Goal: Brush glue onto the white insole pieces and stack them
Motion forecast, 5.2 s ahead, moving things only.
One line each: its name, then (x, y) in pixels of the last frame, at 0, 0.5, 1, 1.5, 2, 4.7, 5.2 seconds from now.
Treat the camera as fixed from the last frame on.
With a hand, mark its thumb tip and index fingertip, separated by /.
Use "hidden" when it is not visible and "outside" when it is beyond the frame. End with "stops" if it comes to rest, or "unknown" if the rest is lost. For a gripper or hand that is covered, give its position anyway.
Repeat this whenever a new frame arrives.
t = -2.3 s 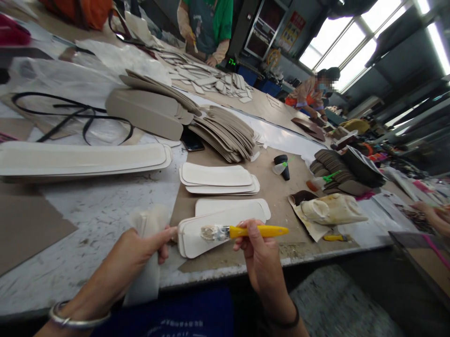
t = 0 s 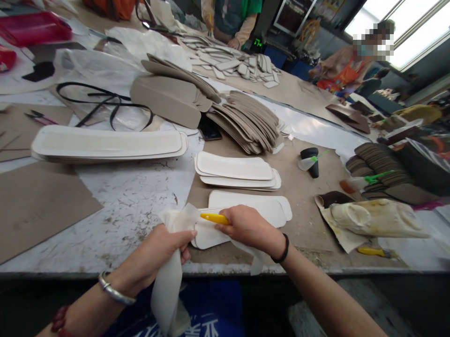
yellow-handled glue brush: (225, 221) (223, 223) (277, 217) (272, 212) (273, 211) (307, 190) (358, 205)
bunch of translucent white strips: (171, 262) (175, 259) (168, 246) (171, 240) (172, 237) hidden hidden
single translucent white strip: (221, 234) (218, 232) (224, 224) (221, 222) (220, 223) (231, 183) (235, 169)
white insole piece: (239, 223) (239, 223) (239, 223) (239, 223) (239, 223) (232, 185) (236, 170)
left hand: (203, 234)/(190, 251) (204, 228)/(186, 255) (199, 227)/(177, 252) stops
right hand: (217, 227)/(222, 230) (222, 230)/(227, 229) (272, 217)/(273, 217) (269, 215)/(270, 215) (268, 214)/(273, 214) (287, 174)/(291, 188) (370, 171)/(356, 188)

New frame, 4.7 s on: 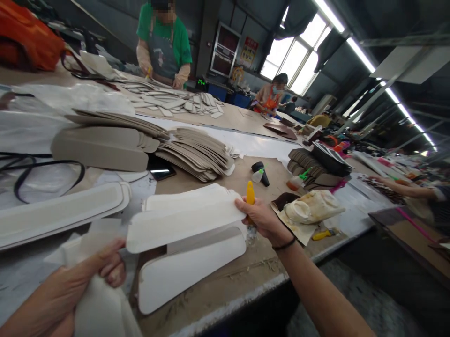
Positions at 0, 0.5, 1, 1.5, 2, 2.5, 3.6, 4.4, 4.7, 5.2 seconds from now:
yellow-handled glue brush: (250, 208) (289, 207) (270, 232) (256, 267) (340, 306) (233, 262) (282, 317) (187, 288) hidden (223, 263)
bunch of translucent white strips: hidden hidden (168, 306) (179, 330) (158, 333) hidden outside outside outside outside
single translucent white strip: (187, 221) (190, 204) stops
white insole piece: (187, 223) (190, 205) stops
right hand: (231, 199)/(240, 208) (287, 179)/(283, 194) (278, 201)/(275, 213) (278, 231)/(256, 241) (342, 257)/(294, 265) (256, 208)/(249, 230) (331, 247)/(306, 303) (214, 229)/(210, 246) unknown

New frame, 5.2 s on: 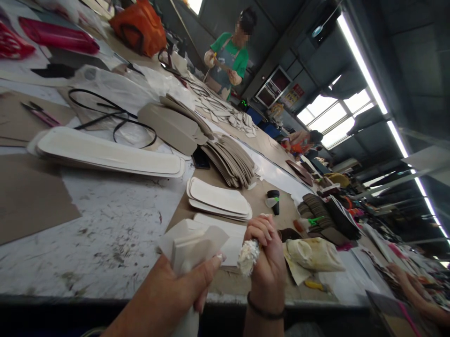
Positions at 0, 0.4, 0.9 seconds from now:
yellow-handled glue brush: (255, 248) (243, 247) (256, 254)
bunch of translucent white strips: (190, 267) (195, 265) (181, 265)
left hand: (224, 253)/(203, 292) (221, 261)/(215, 256) (209, 250)/(187, 285)
right hand: (262, 216)/(274, 230) (259, 214)/(265, 226) (267, 215)/(276, 232)

